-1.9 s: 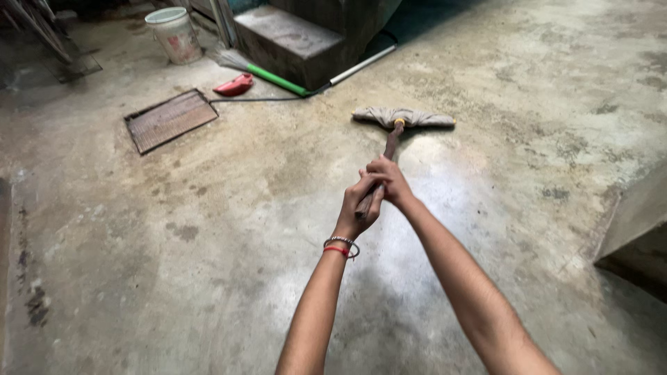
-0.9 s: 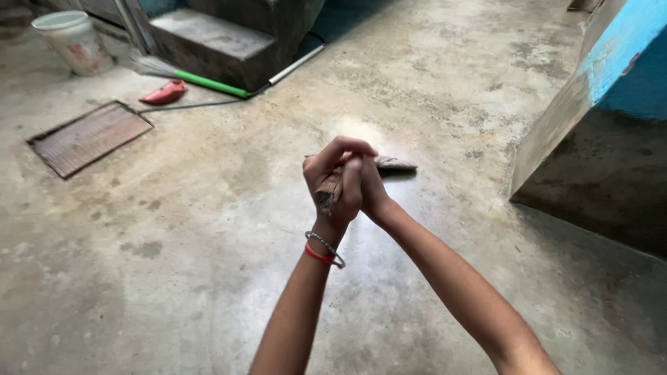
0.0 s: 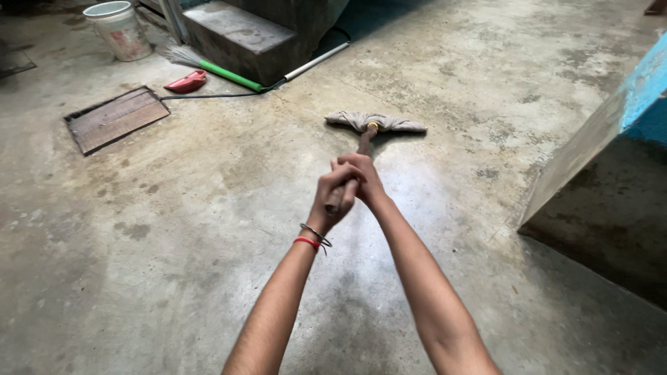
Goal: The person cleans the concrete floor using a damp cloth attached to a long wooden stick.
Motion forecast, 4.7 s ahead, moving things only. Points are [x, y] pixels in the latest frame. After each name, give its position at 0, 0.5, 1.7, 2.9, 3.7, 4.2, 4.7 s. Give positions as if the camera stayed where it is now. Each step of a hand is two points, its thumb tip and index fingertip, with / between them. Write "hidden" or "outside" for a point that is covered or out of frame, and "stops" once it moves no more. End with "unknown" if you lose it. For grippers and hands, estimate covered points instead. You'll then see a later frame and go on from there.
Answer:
cloth mop with wooden handle: [368, 136] [341, 150] [336, 173] [348, 188] [387, 178] [405, 162] [421, 207]
left hand: [354, 180]/[361, 179] [322, 193]/[329, 195] [328, 245]/[332, 239] [323, 232]/[336, 244] [377, 238]/[380, 241] [384, 222]/[395, 218] [360, 194]/[378, 202]
right hand: [335, 164]/[346, 170] [313, 179]/[324, 179] [318, 197]/[332, 215] [338, 204]/[346, 199] [371, 194]/[380, 209] [380, 180]/[387, 197] [386, 188]/[392, 184]

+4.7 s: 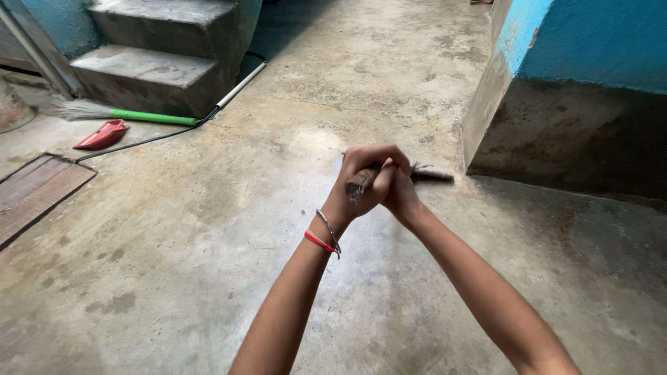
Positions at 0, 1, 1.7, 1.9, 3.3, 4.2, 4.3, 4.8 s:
cloth mop with wooden handle: [419, 173] [409, 153] [414, 151] [413, 154] [409, 148] [350, 191] [351, 181] [363, 149]
left hand: [387, 169]/[405, 170] [407, 192]/[415, 194] [430, 193]/[435, 188] [431, 181]/[438, 180] [430, 188]/[433, 182] [430, 216]/[436, 213] [425, 205]/[431, 205] [378, 180]/[385, 174]
right hand: [369, 175]/[373, 169] [373, 177]/[387, 191] [400, 178]/[406, 182] [408, 164]/[409, 173] [394, 167]/[405, 171] [386, 197]/[382, 196] [391, 186]/[382, 185] [357, 164]/[359, 169]

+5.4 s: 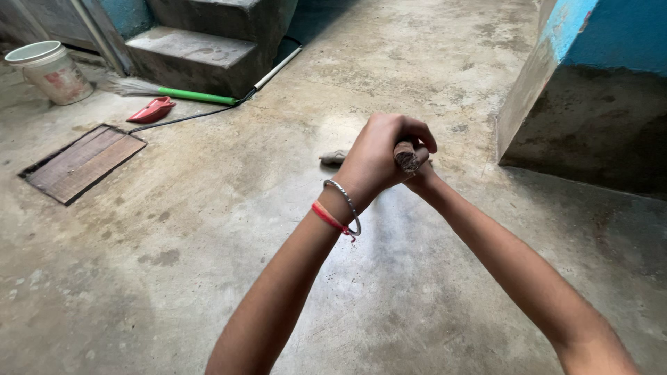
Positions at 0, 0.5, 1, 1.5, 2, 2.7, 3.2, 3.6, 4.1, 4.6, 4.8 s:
cloth mop with wooden handle: [402, 156] [348, 148] [364, 125] [353, 136] [332, 173] [315, 144] [305, 136] [296, 162] [281, 194] [263, 212] [266, 238]
left hand: [420, 153]/[432, 150] [414, 160]/[425, 155] [390, 154]/[396, 146] [396, 160]/[397, 152] [408, 178]/[411, 177] [379, 171]/[383, 163] [367, 187]/[370, 181] [360, 231]/[362, 218] [358, 264]/[364, 247] [347, 266]/[351, 260] [381, 309]/[380, 301]
right hand: [379, 157]/[382, 145] [370, 160]/[371, 159] [363, 148]/[362, 132] [383, 144]/[366, 146] [366, 171]/[359, 180] [343, 161]/[331, 157] [336, 174]/[329, 172] [320, 209]/[310, 206] [315, 242]/[301, 239] [305, 250]/[293, 253] [326, 282]/[309, 287]

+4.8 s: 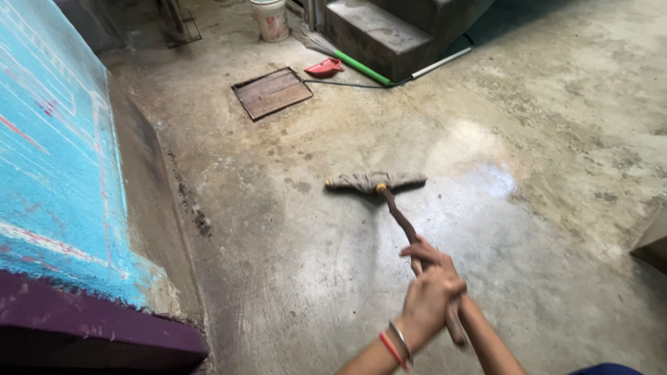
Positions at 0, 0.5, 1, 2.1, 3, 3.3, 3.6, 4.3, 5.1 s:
cloth mop with wooden handle: [393, 208] [393, 202] [377, 165] [355, 214] [342, 236] [332, 228] [311, 198] [319, 212] [313, 193]
left hand: [455, 297]/[457, 292] [462, 297]/[465, 291] [430, 219]/[434, 215] [420, 279]/[424, 276] [426, 314]/[425, 305] [410, 307]/[410, 298] [372, 251]/[376, 243] [378, 252]/[365, 228] [354, 243]/[351, 216]
right hand: [417, 259]/[404, 256] [416, 263]/[404, 258] [391, 204]/[382, 201] [372, 262]/[362, 264] [369, 289]/[358, 283] [358, 286]/[346, 280] [331, 237]/[324, 231] [387, 308]/[381, 262] [362, 236]/[355, 214]

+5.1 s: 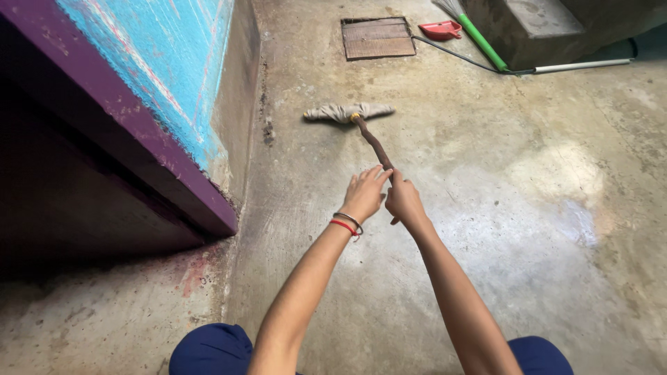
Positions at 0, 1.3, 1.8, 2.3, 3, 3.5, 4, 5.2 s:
cloth mop with wooden handle: [365, 133] [349, 91] [341, 59] [347, 96] [342, 87] [338, 62] [339, 97] [336, 65]
left hand: [382, 196]/[390, 170] [367, 135]/[370, 131] [355, 110]/[358, 93] [366, 161]/[370, 145] [361, 144]/[368, 128] [346, 109]/[343, 104] [384, 172]/[384, 160] [363, 118]/[367, 106]
right hand: [391, 192]/[395, 170] [368, 141]/[370, 139] [356, 98]/[359, 102] [368, 169]/[373, 153] [364, 146]/[363, 134] [358, 91]/[357, 103] [367, 151]/[354, 153] [351, 107]/[342, 110]

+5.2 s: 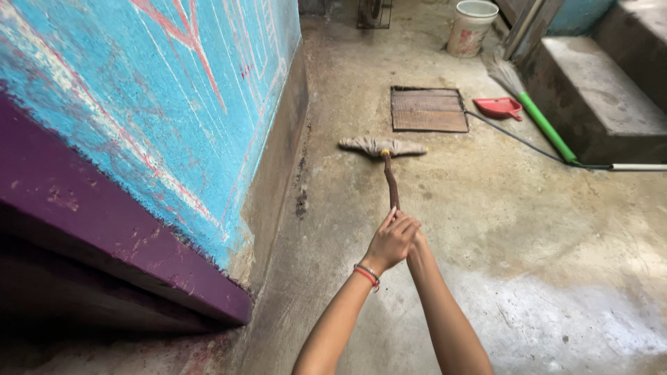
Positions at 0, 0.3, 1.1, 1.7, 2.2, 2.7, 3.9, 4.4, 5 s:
cloth mop with wooden handle: [388, 171] [391, 206] [392, 227] [394, 200] [391, 256] [395, 261] [370, 288] [374, 198] [384, 225]
left hand: [412, 238]/[418, 225] [422, 296]/[424, 291] [437, 363]/[415, 363] [435, 296]/[425, 302] outside outside unknown
right hand: [396, 211]/[386, 213] [409, 266]/[396, 267] [401, 280]/[393, 286] [400, 244]/[393, 233] [385, 329]/[392, 317] [390, 323]/[409, 335] [359, 369]/outside [372, 238]/[381, 245] [390, 278]/[405, 282]

